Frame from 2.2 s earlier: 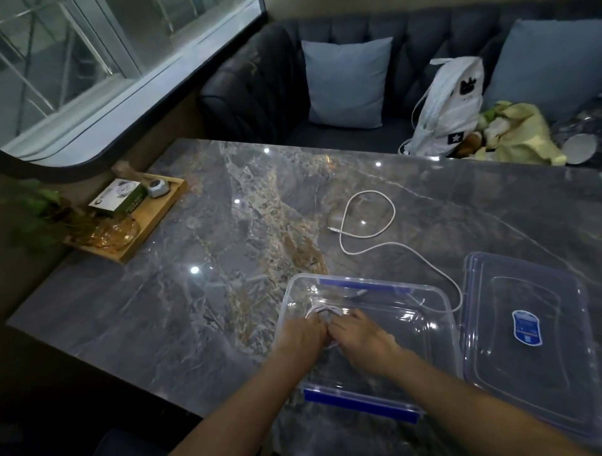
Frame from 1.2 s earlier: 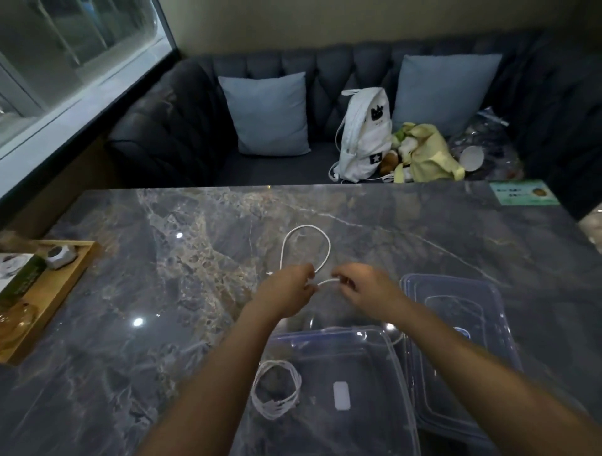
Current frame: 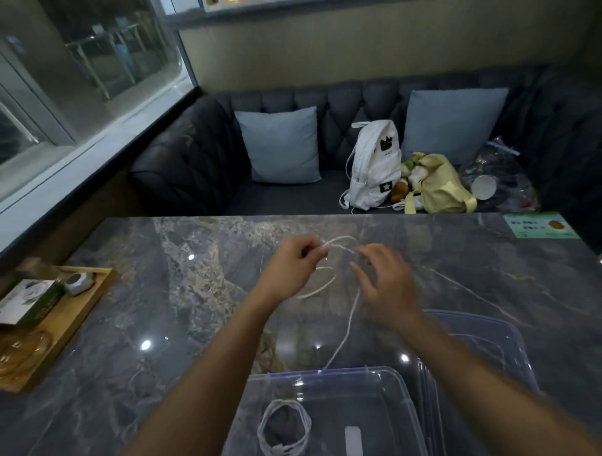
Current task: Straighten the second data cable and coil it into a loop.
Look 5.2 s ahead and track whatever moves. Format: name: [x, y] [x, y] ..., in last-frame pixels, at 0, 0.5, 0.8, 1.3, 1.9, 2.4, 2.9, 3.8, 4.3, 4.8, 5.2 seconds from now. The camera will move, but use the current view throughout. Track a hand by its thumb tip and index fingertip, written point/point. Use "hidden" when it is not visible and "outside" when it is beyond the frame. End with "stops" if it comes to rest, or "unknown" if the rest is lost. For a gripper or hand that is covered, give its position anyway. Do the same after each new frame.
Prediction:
white data cable: [340, 248] [354, 186] [325, 191] [333, 255] [315, 244] [327, 218] [293, 253] [255, 328] [279, 340] [282, 341] [250, 297]
left hand: [326, 246]/[327, 258] [334, 192]/[341, 210] [323, 169]/[337, 185] [328, 297]/[335, 311] [304, 273]/[310, 303] [237, 284]/[239, 318] [133, 261]/[142, 286] [254, 290]/[271, 335] [255, 320]/[247, 357] [259, 325]/[250, 355] [183, 285]/[179, 328]
right hand: [353, 265]/[355, 251] [316, 325]/[314, 273] [304, 287]/[303, 301] [336, 205]/[310, 233] [311, 257]/[308, 256] [349, 209]/[353, 188] [336, 266]/[338, 265] [253, 313]/[273, 309] [271, 312]/[268, 315] [279, 299]/[273, 301] [316, 289]/[308, 268]

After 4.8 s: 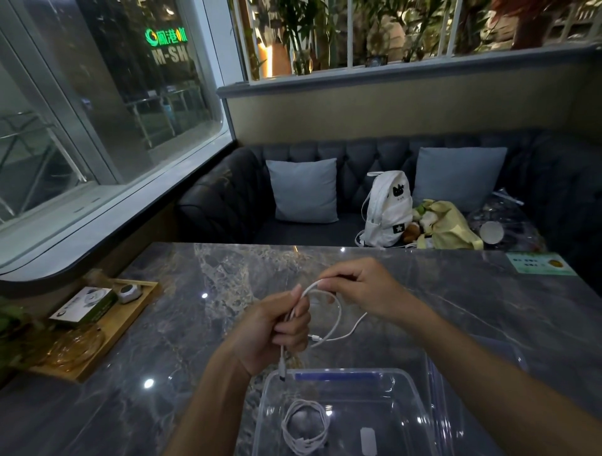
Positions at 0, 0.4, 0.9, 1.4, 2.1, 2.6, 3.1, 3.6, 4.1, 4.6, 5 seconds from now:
white data cable: [318, 310] [296, 279] [257, 248] [268, 289] [326, 314] [336, 317] [286, 278] [280, 291] [303, 317] [330, 331] [326, 336]
left hand: [307, 288]/[298, 313] [256, 262]/[256, 287] [203, 253]/[203, 270] [227, 255]/[239, 272] [332, 276]/[345, 309] [325, 286]/[322, 316] [265, 258]/[275, 270] [251, 262]/[265, 279] [296, 277]/[312, 300] [329, 296]/[330, 326] [310, 294]/[302, 327]
right hand: [316, 282]/[311, 285] [341, 281]/[337, 262] [357, 265]/[355, 268] [335, 306]/[343, 313] [326, 298]/[342, 292] [343, 272]/[348, 269] [367, 257]/[361, 233] [359, 316]/[337, 316] [318, 324]/[301, 328] [325, 310]/[328, 302] [323, 302]/[324, 318]

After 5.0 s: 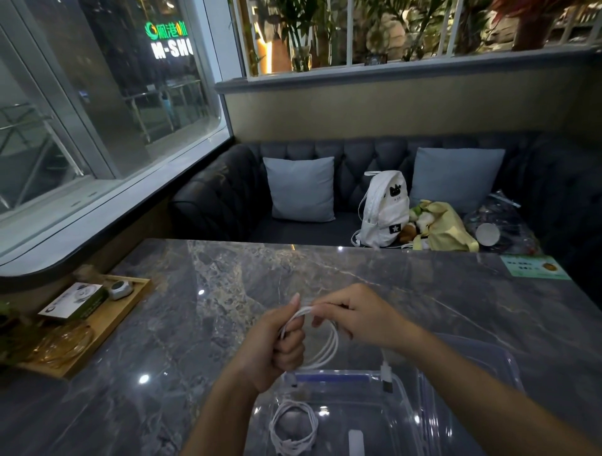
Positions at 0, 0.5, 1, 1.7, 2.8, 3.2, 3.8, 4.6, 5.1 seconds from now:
white data cable: [312, 338] [317, 333] [321, 329] [322, 320] [339, 342] [337, 338] [325, 344] [350, 342] [354, 357]
left hand: [297, 296]/[288, 330] [292, 287]/[316, 310] [314, 287]/[313, 318] [302, 285]/[306, 315] [325, 302]/[327, 337] [318, 293]/[321, 325] [314, 309]/[308, 332] [325, 319]/[334, 334] [350, 369]/[347, 372]
right hand: [311, 304]/[311, 320] [313, 300]/[312, 318] [325, 298]/[321, 307] [341, 342]/[345, 342] [343, 350]/[327, 315] [338, 332]/[345, 339] [363, 314]/[362, 326] [359, 315]/[357, 328] [353, 328]/[357, 342]

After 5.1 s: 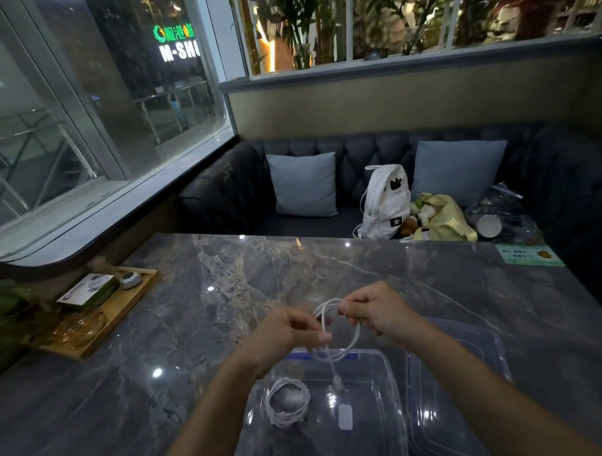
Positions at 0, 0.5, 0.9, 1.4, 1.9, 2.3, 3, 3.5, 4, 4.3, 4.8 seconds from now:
white data cable: [336, 329] [321, 327] [328, 329] [319, 328] [304, 332] [295, 316] [304, 312] [314, 317] [314, 317] [315, 316] [317, 308]
left hand: [331, 339]/[327, 341] [305, 310]/[305, 310] [320, 308]/[328, 305] [312, 341]/[300, 333] [294, 313]/[309, 332] [274, 312]/[283, 313] [280, 301]/[295, 308] [292, 299]/[305, 310] [292, 306]/[307, 315] [295, 309]/[314, 316] [292, 300]/[307, 307]
right hand: [337, 305]/[340, 317] [325, 306]/[329, 320] [332, 308]/[333, 320] [333, 316]/[331, 316] [316, 329]/[313, 338] [326, 312]/[320, 319] [315, 313]/[322, 312] [326, 324]/[324, 319] [325, 306]/[327, 306] [329, 292]/[328, 293] [335, 284]/[336, 275]

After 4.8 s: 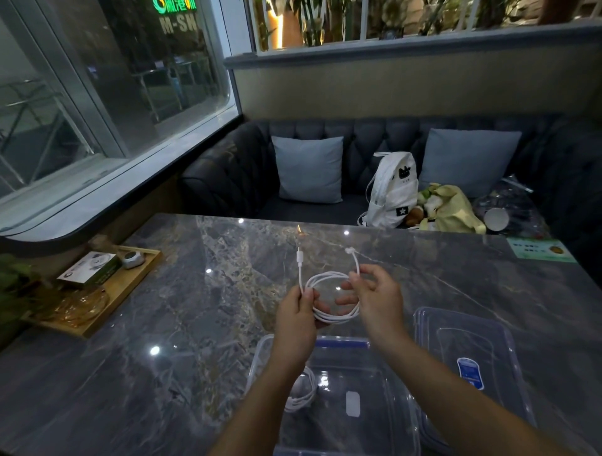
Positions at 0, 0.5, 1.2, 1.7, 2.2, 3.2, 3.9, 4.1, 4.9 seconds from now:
white data cable: [332, 296] [316, 287] [315, 309] [320, 318] [322, 320] [320, 305] [317, 319] [318, 324] [319, 324]
left hand: [307, 287]/[322, 295] [296, 279]/[281, 277] [286, 303]/[279, 263] [297, 310]/[303, 307] [311, 305]/[320, 315] [308, 283]/[315, 280] [315, 296]/[312, 297] [320, 301]/[310, 312] [317, 298]/[303, 294]
right hand: [352, 272]/[352, 263] [337, 272]/[337, 251] [319, 304]/[320, 310] [320, 313]/[321, 310] [316, 309]/[326, 300] [319, 278]/[316, 283] [313, 297]/[321, 303] [318, 300]/[326, 307] [329, 287]/[328, 296]

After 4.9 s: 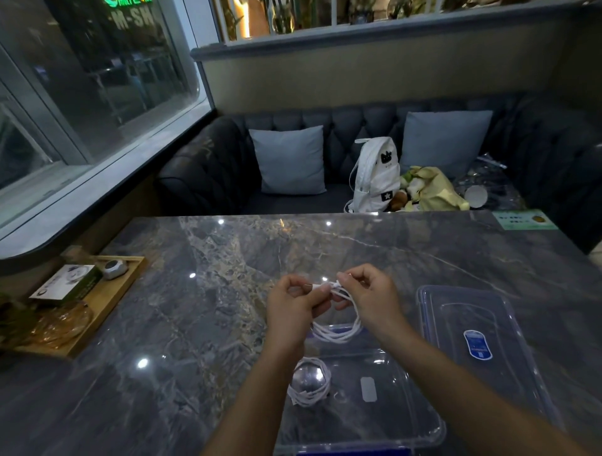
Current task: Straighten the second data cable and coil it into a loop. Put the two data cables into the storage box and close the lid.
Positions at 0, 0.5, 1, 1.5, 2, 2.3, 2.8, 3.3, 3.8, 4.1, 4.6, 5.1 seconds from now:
white data cable: [335, 312] [330, 317] [333, 294] [333, 299] [344, 335] [358, 356] [359, 371] [360, 375] [366, 379] stops
left hand: [327, 287]/[312, 284] [326, 310]/[326, 296] [311, 292]/[318, 281] [288, 308]/[289, 300] [338, 345]/[339, 344] [341, 360]/[350, 367] [345, 380]/[340, 372] [333, 366]/[331, 365] [342, 348]/[338, 351] [389, 314]/[382, 316] [468, 338]/[457, 329] [461, 349]/[428, 338]
right hand: [338, 274]/[339, 283] [335, 309]/[340, 301] [340, 273]/[327, 301] [343, 304]/[339, 305] [355, 338]/[356, 339] [372, 354]/[373, 362] [376, 368]/[376, 378] [379, 367]/[380, 373] [369, 344]/[373, 340] [406, 314]/[408, 314] [509, 337]/[505, 327] [496, 353]/[496, 330]

